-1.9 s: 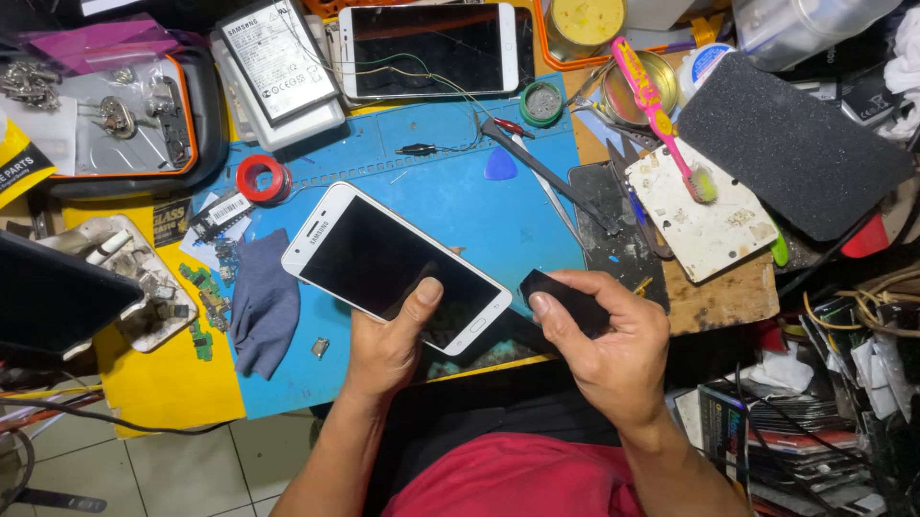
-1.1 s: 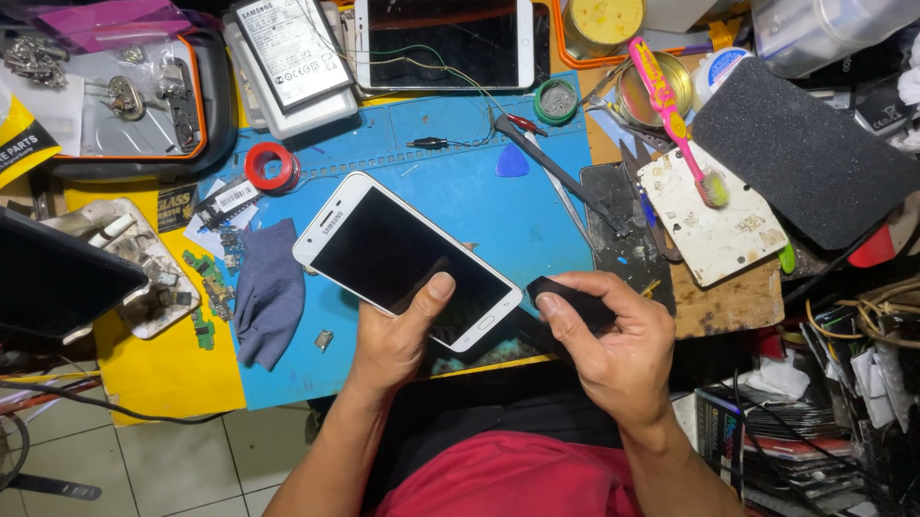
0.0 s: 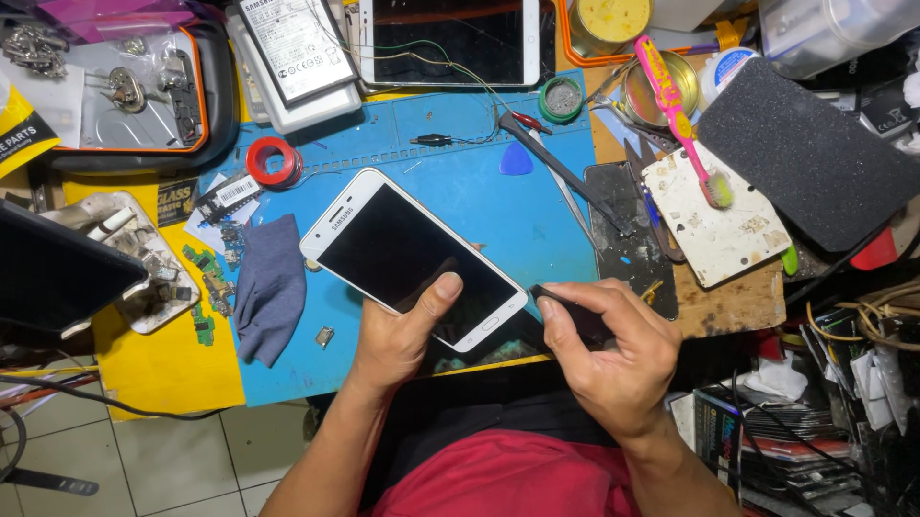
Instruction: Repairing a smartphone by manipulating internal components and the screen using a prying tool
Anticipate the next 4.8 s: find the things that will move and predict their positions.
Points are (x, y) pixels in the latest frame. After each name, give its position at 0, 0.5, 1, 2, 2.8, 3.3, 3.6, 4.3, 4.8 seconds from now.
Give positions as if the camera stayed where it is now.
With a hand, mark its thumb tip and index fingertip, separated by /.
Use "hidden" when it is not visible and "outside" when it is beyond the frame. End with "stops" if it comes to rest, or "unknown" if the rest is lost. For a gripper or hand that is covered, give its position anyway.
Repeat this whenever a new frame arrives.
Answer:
white Samsung smartphone: (413, 260) (415, 260) (417, 259) (422, 260) (433, 269) (433, 272) (432, 268) (463, 281) (479, 288)
thin black card with yellow printed back: (578, 316) (574, 328) (560, 330) (567, 320) (543, 287) (535, 279) (690, 89) (608, 93) (568, 169)
narrow black prying tool: (535, 330) (530, 337) (528, 340) hidden hidden hidden (531, 363) (509, 404) (490, 412)
left hand: (452, 279)/(444, 246) (455, 279)/(446, 245) (462, 278)/(448, 237) (462, 272)/(461, 246) (481, 287)/(482, 256) (483, 287)/(484, 260) (473, 287)/(468, 246) (495, 308)/(503, 271) (498, 316)/(496, 306)
right hand: (547, 297)/(549, 287) (544, 298)/(541, 293) (546, 304)/(534, 300) (533, 282)/(525, 282) (499, 258)/(509, 259) (489, 250)/(500, 250) (659, 63)/(674, 39) (563, 124)/(569, 83) (538, 184)/(532, 168)

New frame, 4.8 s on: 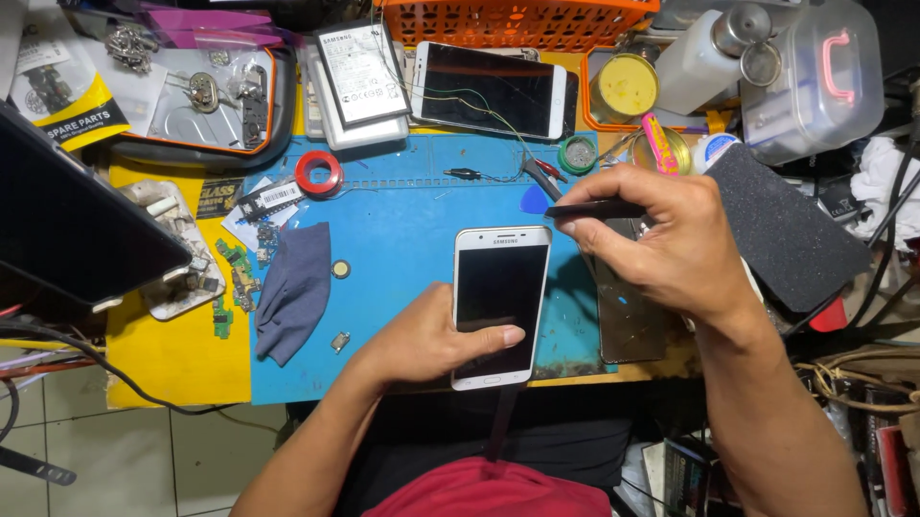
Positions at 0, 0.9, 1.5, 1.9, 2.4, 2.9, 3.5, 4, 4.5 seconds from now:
thin black card with yellow printed back: (597, 210) (603, 218) (601, 217) (600, 219) (598, 220) (590, 220) (584, 219) (562, 216) (539, 216)
narrow black prying tool: (500, 424) (495, 423) (492, 424) (488, 425) (489, 426) (486, 427) stops
left hand: (516, 334)/(511, 326) (518, 338)/(504, 336) (517, 339)/(504, 335) (517, 343)/(508, 339) (517, 343)/(510, 337) (516, 346)/(509, 338) (515, 347)/(503, 340) (515, 348)/(498, 340) (517, 349)/(492, 342)
right hand: (569, 219)/(566, 205) (567, 233)/(572, 215) (567, 234)/(573, 213) (569, 239)/(567, 223) (570, 241)/(568, 224) (561, 242)/(561, 228) (555, 238)/(556, 224) (535, 240)/(532, 221) (512, 237)/(514, 225)

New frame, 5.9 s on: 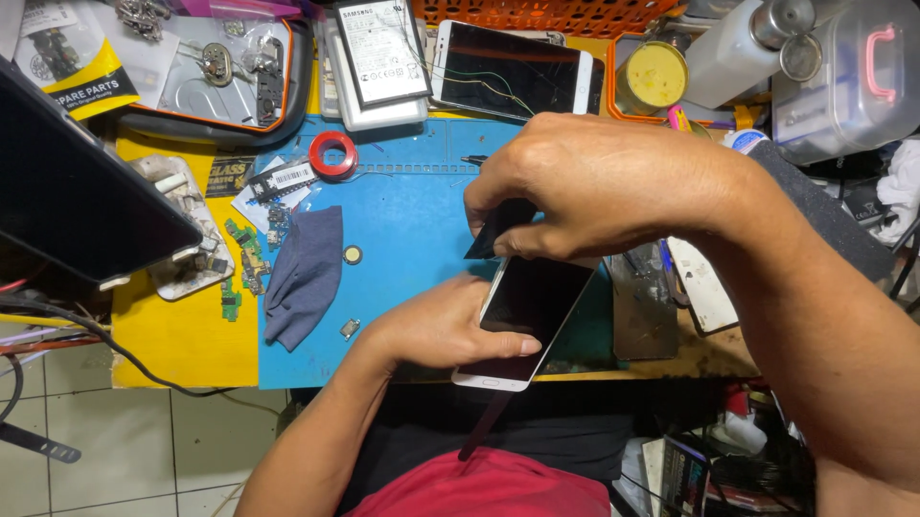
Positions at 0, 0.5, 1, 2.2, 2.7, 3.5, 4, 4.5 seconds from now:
white Samsung smartphone: (526, 309) (499, 277) (482, 259) (477, 251) (463, 253) (468, 265) (468, 261) (453, 254)
thin black card with yellow printed back: (499, 227) (643, 247) (615, 337) (605, 301) (593, 279) (590, 271) (588, 268) (577, 251)
narrow black prying tool: (483, 425) (534, 407) (558, 384) (563, 373) (571, 365) (572, 371) (572, 370) (568, 356)
left hand: (532, 346)/(496, 333) (527, 304)/(539, 265) (516, 284)/(513, 240) (509, 265)/(514, 241) (495, 270)/(499, 237) (501, 275)/(504, 251) (504, 274)/(507, 246) (485, 267)/(478, 230)
right hand: (515, 243)/(487, 243) (605, 248)/(615, 226) (587, 330)/(603, 317) (601, 301)/(633, 246) (622, 327)/(635, 272) (565, 282)/(576, 282) (569, 282)/(578, 280) (584, 339)/(596, 300)

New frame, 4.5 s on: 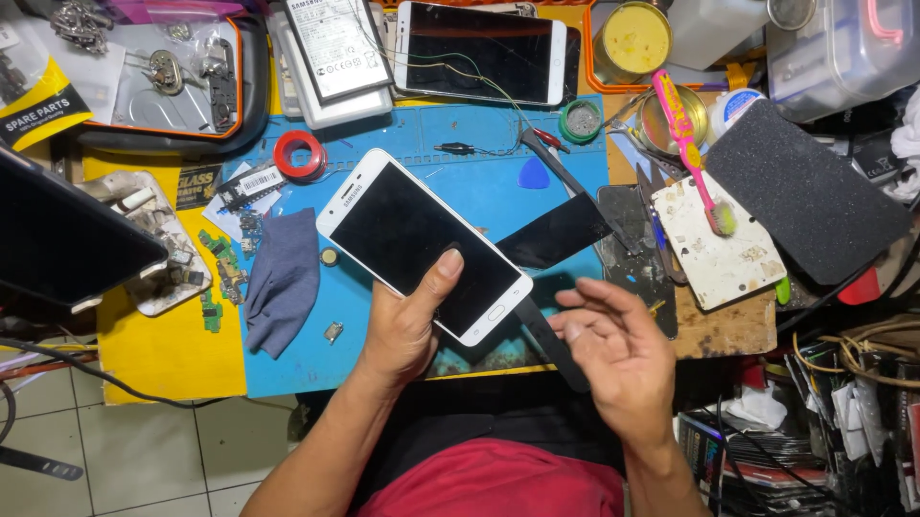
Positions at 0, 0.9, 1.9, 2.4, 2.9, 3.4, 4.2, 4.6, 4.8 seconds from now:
narrow black prying tool: (551, 345) (580, 343) (573, 342) (584, 342) (588, 322) (588, 320) (583, 310) stops
right hand: (570, 326)/(582, 283) (532, 301)/(530, 310) (536, 289)/(541, 307) (539, 290)/(541, 310) (528, 297)/(536, 307) (546, 299)/(543, 308) (536, 294)/(544, 286) stops

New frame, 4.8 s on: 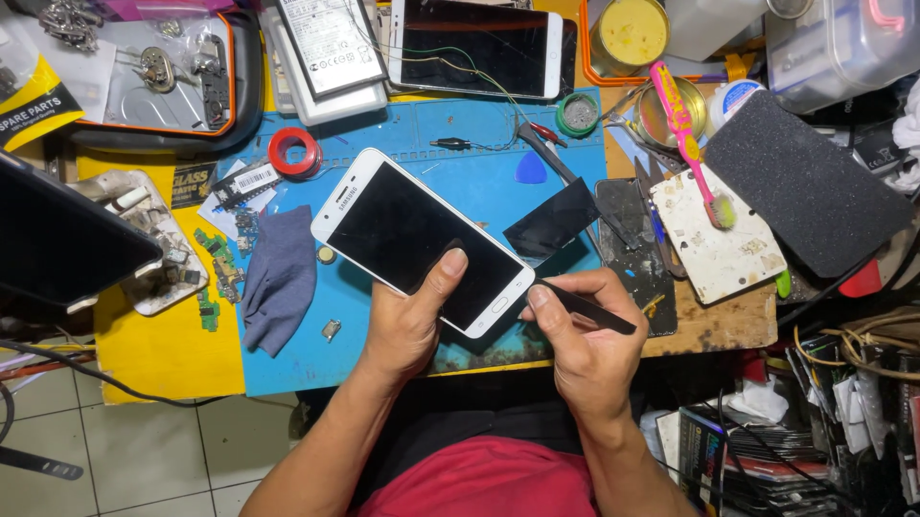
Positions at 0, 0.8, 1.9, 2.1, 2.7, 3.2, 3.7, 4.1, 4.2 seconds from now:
white Samsung smartphone: (423, 243) (424, 243) (423, 245) (427, 246) (426, 248) (435, 251) (430, 258) (429, 277) (430, 282)
thin black card with yellow printed back: (551, 221) (552, 227) (562, 234) (570, 237) (567, 245) (582, 265) (621, 299) (600, 333) (596, 334)
narrow black prying tool: (585, 307) (588, 307) (582, 292) (579, 294) (576, 300) (566, 302) (573, 294) (593, 293) hidden
left hand: (450, 250)/(450, 220) (465, 251)/(464, 221) (454, 251)/(451, 219) (456, 255)/(453, 223) (460, 264)/(448, 224) (473, 271)/(467, 240) (477, 285)/(476, 260) (482, 298)/(496, 263) (485, 303)/(498, 270)
right hand: (534, 289)/(547, 284) (538, 291)/(554, 282) (596, 291)/(615, 238) (624, 280)/(696, 230) (622, 284)/(697, 219) (562, 284)/(601, 196) (595, 292)/(610, 286) (566, 305)/(583, 302) (560, 309)/(578, 305)

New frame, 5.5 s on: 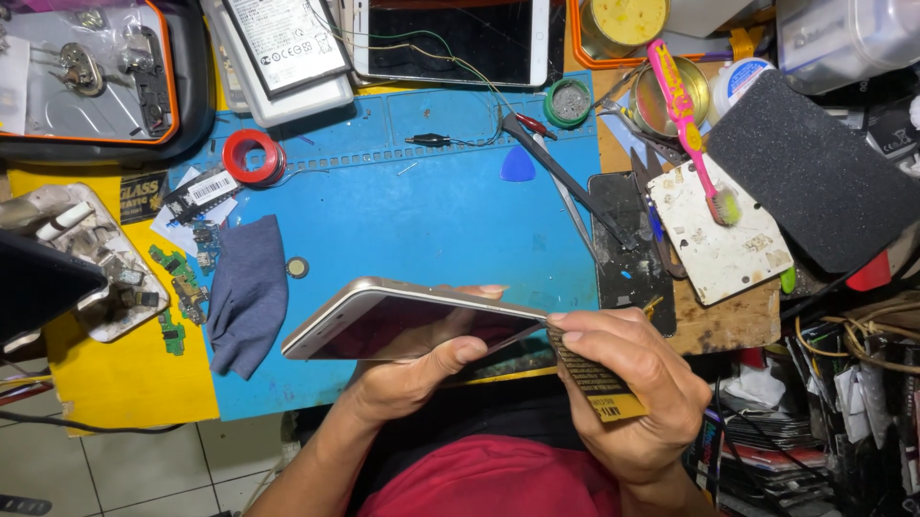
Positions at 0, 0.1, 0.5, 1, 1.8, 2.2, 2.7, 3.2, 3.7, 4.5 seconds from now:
white Samsung smartphone: (411, 323) (412, 323) (412, 325) (412, 300) (420, 299) (423, 291) (406, 267) (401, 266) (408, 271) (419, 272)
thin black card with yellow printed back: (594, 376) (595, 378) (600, 383) (574, 375) (570, 366) (583, 353) (558, 259) (556, 257) (567, 284) (561, 284)
narrow black prying tool: hidden hidden hidden hidden hidden hidden (538, 339) (594, 324) (595, 332) (595, 338)
left hand: (477, 343)/(495, 301) (477, 342)/(492, 299) (478, 347)/(496, 303) (476, 331)/(487, 285) (478, 326)/(491, 284) (479, 320)/(489, 281) (451, 287)/(448, 258) (446, 286)/(443, 257) (452, 290)/(467, 252) (466, 292)/(480, 258)
right hand: (553, 347)/(570, 340) (551, 350)/(570, 339) (562, 352)/(572, 345) (542, 353)/(559, 337) (543, 333)/(556, 336) (542, 319)/(560, 326) (540, 358)/(581, 287) (586, 329)/(591, 312) (562, 322)/(561, 326) (551, 327)/(546, 344)

